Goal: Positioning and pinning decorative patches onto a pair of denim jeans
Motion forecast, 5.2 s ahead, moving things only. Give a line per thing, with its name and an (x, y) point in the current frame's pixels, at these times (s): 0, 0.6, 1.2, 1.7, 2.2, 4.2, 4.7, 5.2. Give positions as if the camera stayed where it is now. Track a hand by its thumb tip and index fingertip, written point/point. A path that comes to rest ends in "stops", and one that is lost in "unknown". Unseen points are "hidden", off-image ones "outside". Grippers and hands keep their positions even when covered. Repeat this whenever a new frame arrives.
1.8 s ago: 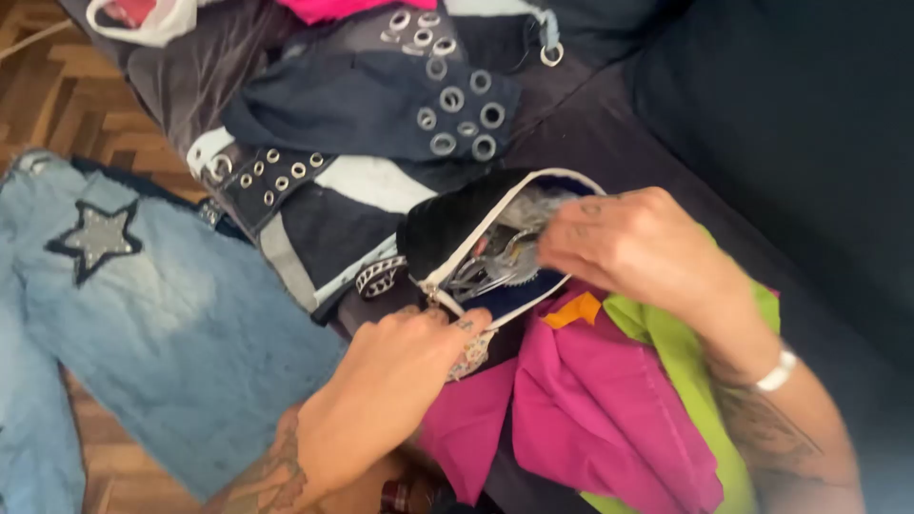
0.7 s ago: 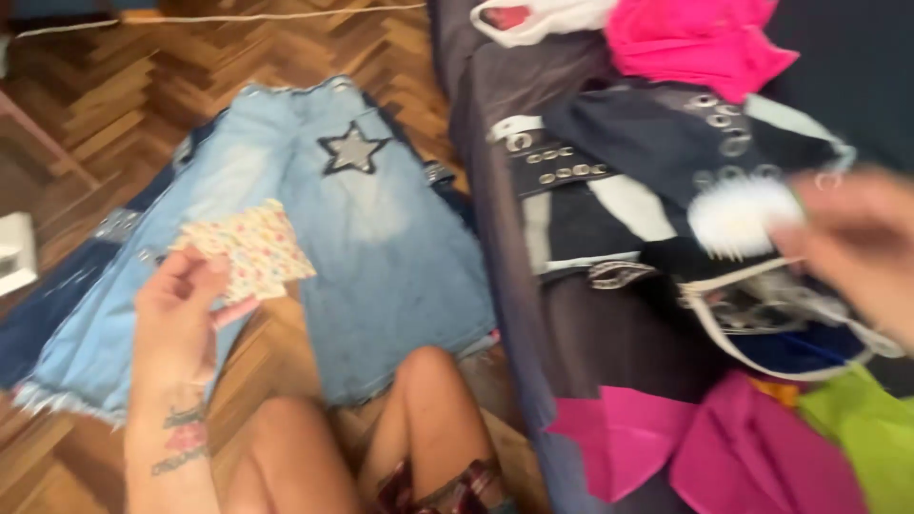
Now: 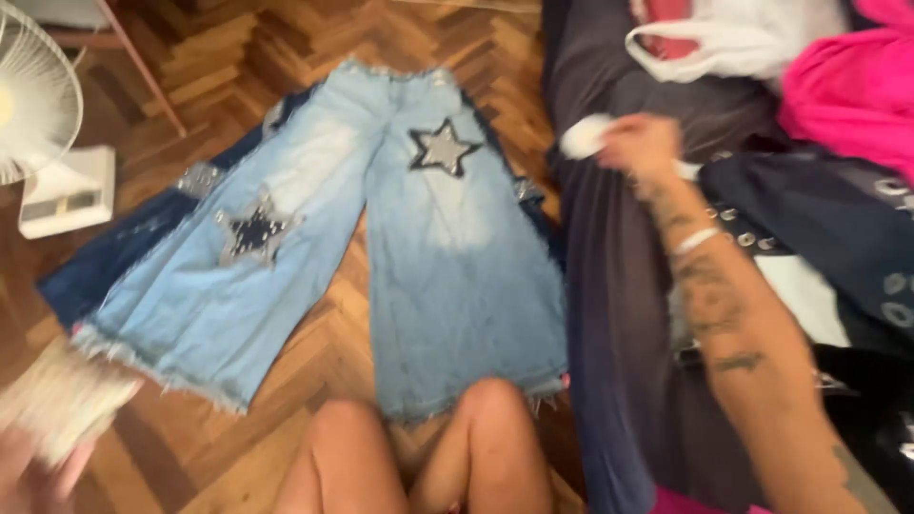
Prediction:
floral pincushion: (232, 363) (165, 430) (447, 240) (482, 230) stops
round white pin wheel: (587, 136) (468, 173) stops
right hand: (608, 139)/(610, 131) (506, 269)/(517, 255) (560, 509)/(569, 470) unknown

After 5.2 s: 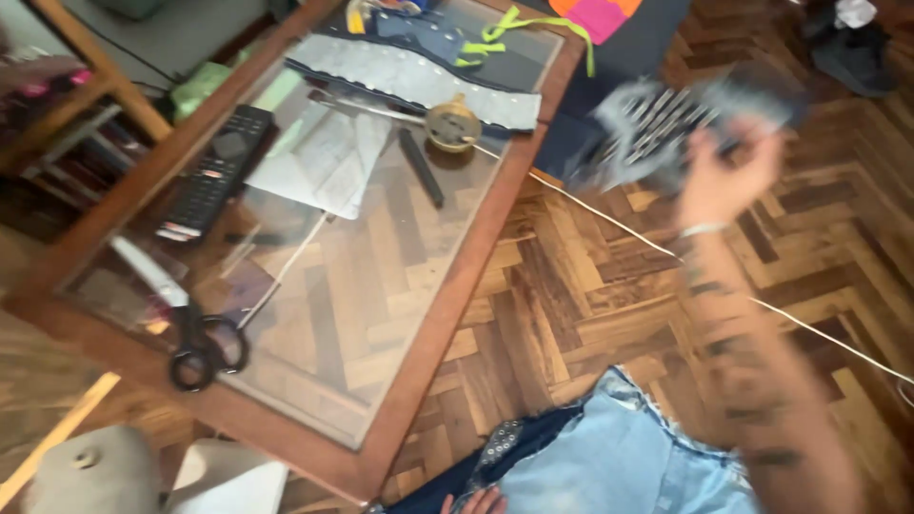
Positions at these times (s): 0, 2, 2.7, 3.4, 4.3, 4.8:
navy studded pocket patch: hidden hidden (672, 497) (595, 508) outside (629, 508)
bunch of denim star patches: (685, 131) (561, 353) stops
left hand: (510, 505)/(513, 479) outside/(516, 465) outside/(535, 513) outside/(567, 502) (647, 505)/(642, 493) (631, 483)/(620, 478)

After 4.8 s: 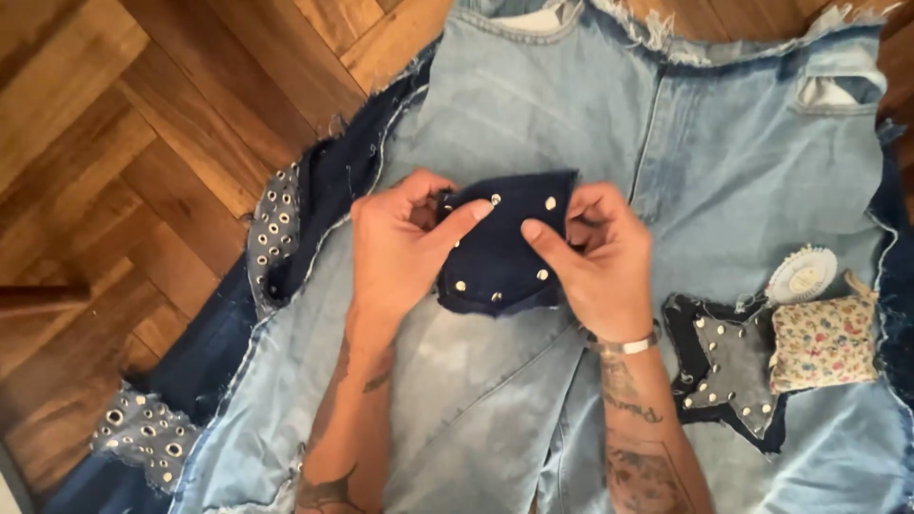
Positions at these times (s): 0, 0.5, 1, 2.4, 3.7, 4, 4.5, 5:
navy studded pocket patch: (504, 243) (491, 230) (495, 229) (494, 241) (495, 251) stops
left hand: (486, 208)/(463, 206) (482, 185)/(436, 194) (458, 165)/(429, 194) (446, 287)/(458, 243) (458, 299)/(463, 253) (459, 302)/(462, 253) (456, 297)/(456, 251) (451, 289)/(452, 244)
right hand: (524, 225)/(557, 212) (521, 196)/(552, 205) (548, 187)/(569, 202) (541, 215)/(553, 214) (528, 280)/(556, 278) (531, 298)/(535, 280) (524, 299)/(524, 272) (542, 287)/(541, 257)

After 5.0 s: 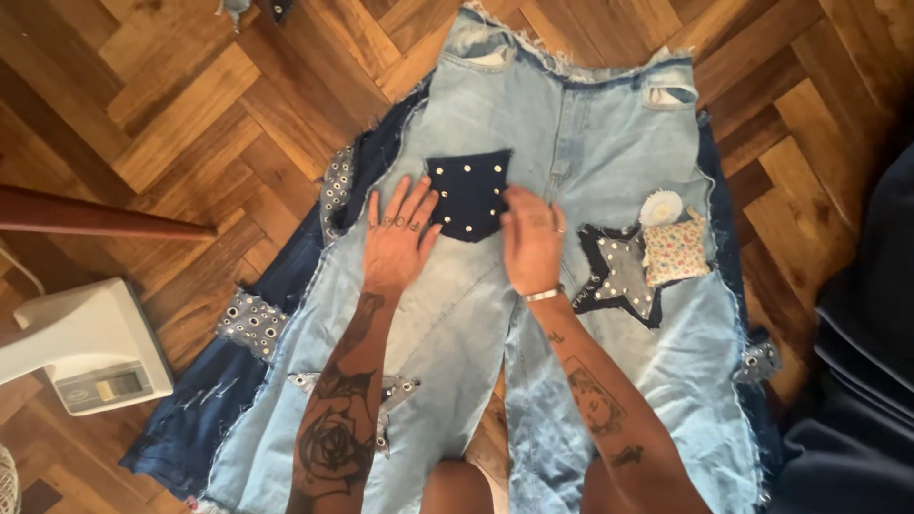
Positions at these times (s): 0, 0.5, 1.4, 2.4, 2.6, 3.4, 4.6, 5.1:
left hand: (441, 223)/(440, 187) (441, 227)/(448, 196) (440, 222)/(433, 182) (444, 221)/(442, 185) (443, 222)/(440, 184) (443, 223)/(439, 187) (443, 227)/(439, 188) (495, 229)/(499, 217)
right hand: (504, 213)/(502, 192) (491, 186)/(504, 171) (488, 166)/(500, 163) (472, 183)/(490, 177) (477, 182)/(501, 179) (492, 174)/(512, 172) (502, 185)/(494, 167) (504, 186)/(500, 169)

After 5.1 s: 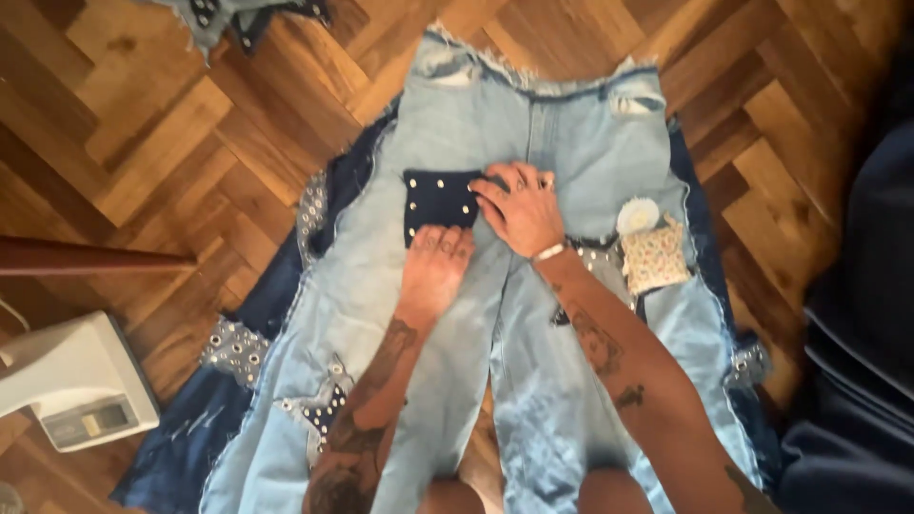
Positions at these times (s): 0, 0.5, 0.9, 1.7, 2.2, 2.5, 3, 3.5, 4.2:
left hand: (472, 245)/(475, 232) (462, 238)/(462, 234) (473, 244)/(465, 232) (466, 240)/(469, 232) (473, 229)/(459, 231) (467, 227)/(466, 222) (472, 228)/(477, 198) (471, 235)/(474, 196) (469, 235)/(473, 193)
right hand: (478, 201)/(472, 185) (477, 200)/(472, 185) (477, 199)/(471, 185) (478, 198)/(473, 184) (477, 200)/(473, 185) (476, 201)/(472, 188) (479, 202)/(473, 187) (472, 209)/(489, 198) (471, 207)/(482, 205)

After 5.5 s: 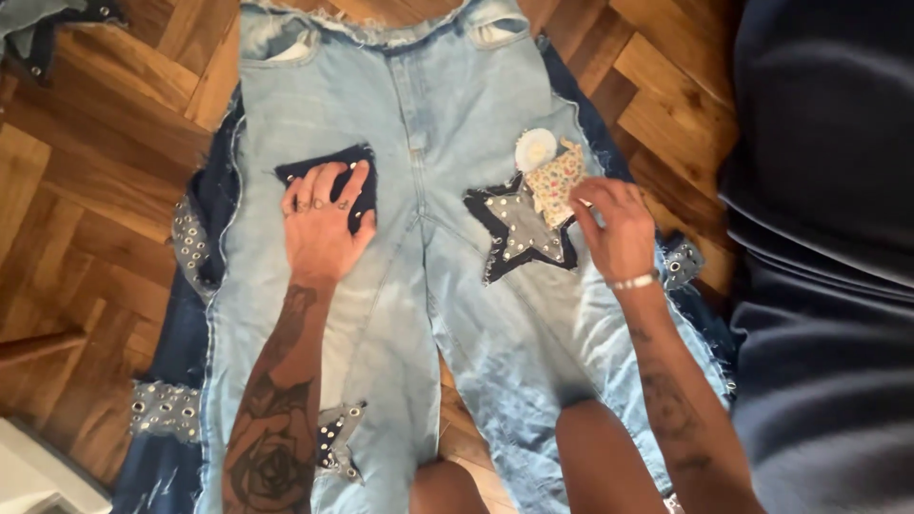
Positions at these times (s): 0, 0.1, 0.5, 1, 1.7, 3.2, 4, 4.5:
navy studded pocket patch: (331, 186) (332, 184) (330, 188) (325, 190) (324, 196) (313, 195) stops
light blue wide-leg jeans: (428, 271) (428, 271) (428, 271) (428, 271) (428, 271) (405, 260) (403, 269) (403, 269)
left hand: (376, 216)/(370, 163) (376, 215)/(370, 163) (375, 215)/(367, 163) (366, 214)/(357, 165) (369, 220)/(355, 166) (351, 216)/(337, 165) (363, 223)/(350, 172) (360, 224)/(350, 176)
right hand: (568, 205)/(569, 195) (561, 198)/(562, 189) (567, 191)/(564, 185) (539, 158)/(537, 145) (362, 162)/(372, 146) (399, 64)/(396, 64) (400, 129)/(393, 106) (346, 176)/(340, 167)

